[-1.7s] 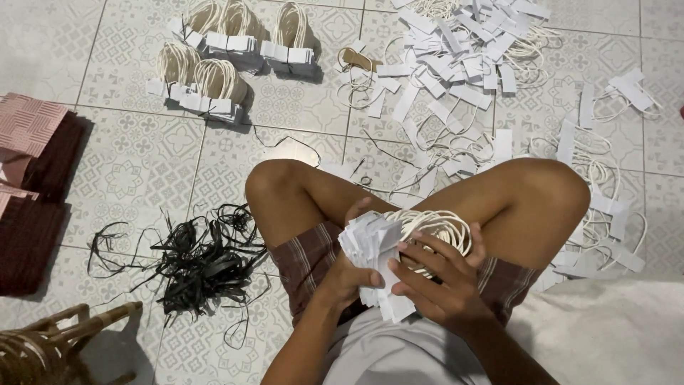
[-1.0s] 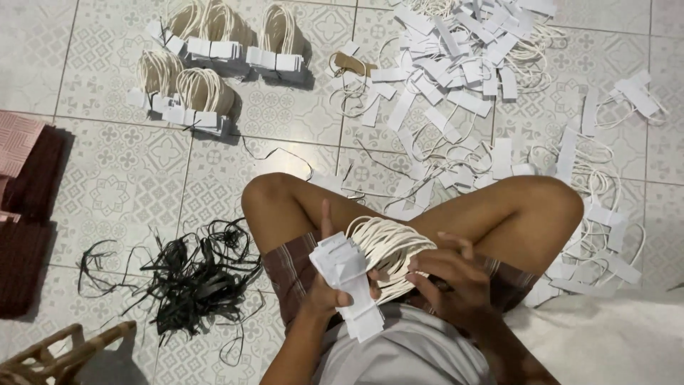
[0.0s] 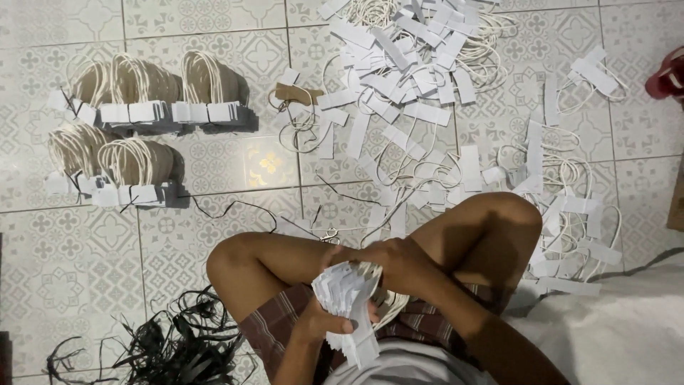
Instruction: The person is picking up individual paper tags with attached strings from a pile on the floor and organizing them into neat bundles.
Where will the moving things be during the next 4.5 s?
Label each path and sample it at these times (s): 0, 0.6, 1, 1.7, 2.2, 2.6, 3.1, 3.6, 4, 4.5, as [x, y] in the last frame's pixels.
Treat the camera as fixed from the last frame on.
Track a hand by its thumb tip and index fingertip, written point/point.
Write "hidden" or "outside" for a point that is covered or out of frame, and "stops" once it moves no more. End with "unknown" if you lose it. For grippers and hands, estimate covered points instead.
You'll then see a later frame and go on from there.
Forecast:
bundle of white paper tags with string loops: [354, 302] [356, 281] [312, 230] [303, 208] stops
white paper tag with string loop: [404, 141] [404, 141] [404, 141] [378, 147] [357, 127] [404, 133] [415, 160] [426, 187] [401, 170] hidden
white paper tag with string loop: [427, 113] [427, 113] [427, 113] [427, 113] [427, 113] [427, 113] [427, 113] [419, 177] [407, 169] hidden
left hand: [350, 330]/[341, 250] [361, 304]/[347, 234] [303, 234]/[307, 211] [294, 205]/[304, 198] [297, 205]/[307, 197] [298, 206]/[307, 199] [300, 209]/[308, 199] [301, 206]/[308, 197] [301, 203]/[308, 196] [295, 203]/[306, 197]
right hand: [372, 278]/[345, 266] [386, 249]/[353, 238] [388, 193]/[382, 184] [373, 185]/[374, 183] [422, 138]/[419, 140] [389, 152]/[396, 148] [382, 172]/[388, 163] [410, 140]/[410, 128] [407, 148]/[403, 136] [395, 155]/[395, 150]

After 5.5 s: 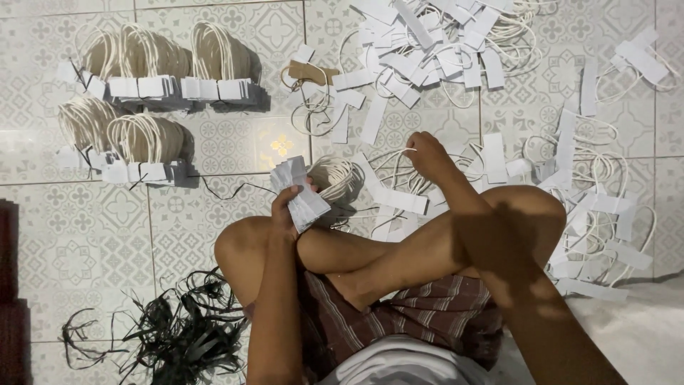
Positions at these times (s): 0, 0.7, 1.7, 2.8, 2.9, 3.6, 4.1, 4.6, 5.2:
bundle of white paper tags with string loops: [311, 189] [309, 190] [352, 216] [345, 241] [340, 239] [355, 248] [373, 268] [369, 270] [357, 263]
white paper tag with string loop: hidden [411, 174] [331, 195] hidden hidden hidden hidden hidden hidden
white paper tag with string loop: [400, 199] [415, 177] [342, 206] hidden hidden hidden hidden hidden hidden
left hand: [297, 188]/[308, 180] [299, 188]/[310, 179] [340, 224]/[341, 200] [359, 247]/[341, 199] [351, 243]/[334, 204] [361, 260]/[338, 221] [361, 299]/[352, 243] [360, 300]/[341, 237] [355, 289]/[342, 232]
right hand: [406, 153]/[410, 148] [419, 138]/[419, 128] [379, 168]/[373, 170] [364, 227]/[360, 239] [360, 236]/[350, 240] [365, 279]/[364, 238] [361, 327]/[371, 291] [370, 321]/[375, 282] [361, 292]/[375, 253]

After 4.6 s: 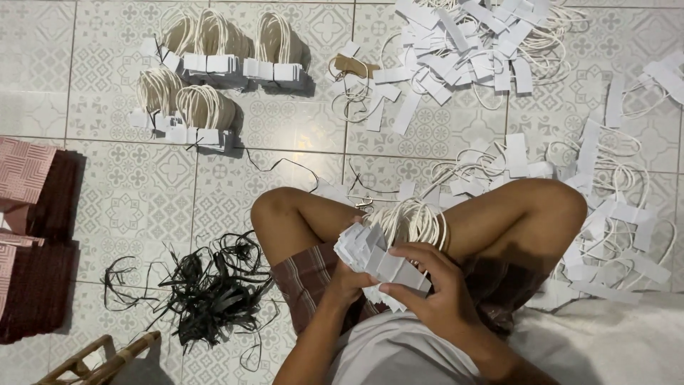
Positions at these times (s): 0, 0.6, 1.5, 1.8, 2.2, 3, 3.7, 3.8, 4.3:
bundle of white paper tags with string loops: [387, 251] [377, 242] [368, 237] [368, 238] [372, 238] [368, 219] [326, 190] stops
left hand: [375, 281]/[362, 225] [371, 270]/[363, 220] [383, 256]/[361, 197] [383, 251]/[360, 193] [389, 254]/[367, 183] [356, 223]/[351, 183] [315, 188]/[323, 183] stops
right hand: [386, 292]/[393, 255] [379, 263]/[396, 224] [365, 241]/[367, 202] [368, 237]/[361, 206] [369, 241]/[365, 204] [350, 262]/[356, 234] [467, 166]/[458, 159] [486, 190]/[477, 178] [446, 187]/[449, 149]

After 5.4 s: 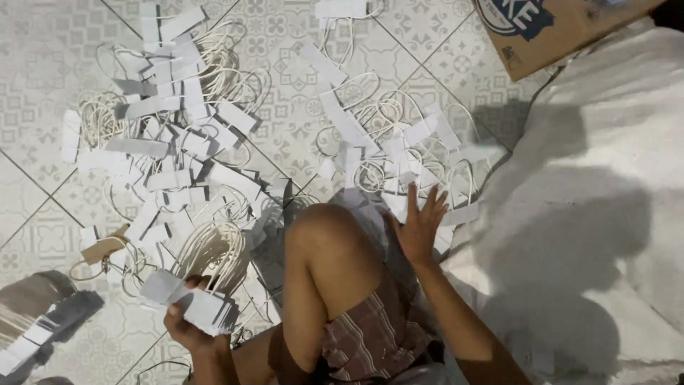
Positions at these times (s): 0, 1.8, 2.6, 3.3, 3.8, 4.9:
bundle of white paper tags with string loops: [199, 287] [184, 332] [188, 322] [192, 314] [185, 329] [192, 316]
loose heap of white tags with strings: [401, 160] [282, 161] [282, 161] hidden hidden hidden
small cluster of white tags with strings: [341, 13] [341, 13] outside hidden hidden hidden
white paper tag with string loop: hidden hidden hidden [310, 225] [271, 249] [261, 276]
left hand: [174, 308]/[180, 277] [167, 356]/[175, 330] unknown
right hand: [385, 214]/[412, 185] [345, 106]/[355, 70] [317, 58]/[326, 17] [301, 157]/[302, 144] [248, 197]/[253, 187] [228, 204]/[227, 202]

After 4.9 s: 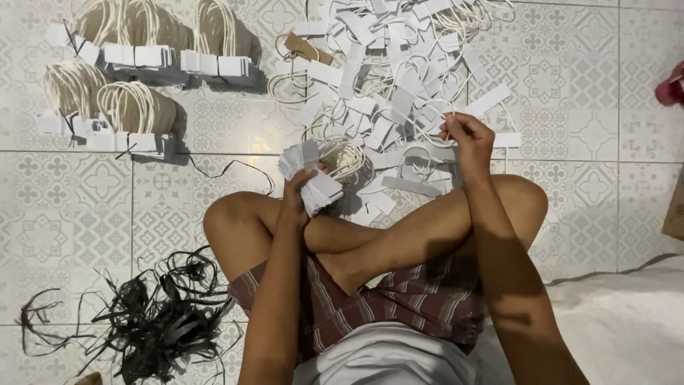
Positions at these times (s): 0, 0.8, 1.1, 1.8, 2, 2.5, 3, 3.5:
bundle of white paper tags with string loops: [321, 174] [315, 175] [314, 175] [317, 175] [315, 174] [336, 179] stops
white paper tag with string loop: [411, 184] [392, 140] [393, 141] [380, 135] [389, 121] [339, 180] [342, 184] [344, 176]
left hand: [312, 172]/[317, 167] [307, 172]/[314, 163] [304, 172]/[313, 167] [304, 173]/[314, 167] [301, 173]/[313, 166] [323, 180]/[326, 165] [329, 173]/[327, 154] [330, 171]/[327, 155]
right hand: [451, 117]/[448, 116] [425, 118]/[433, 114] [423, 125]/[441, 108] [411, 124]/[411, 119] [428, 112]/[428, 108] [363, 149]/[355, 146] [355, 145]/[334, 146] [361, 147]/[341, 147]

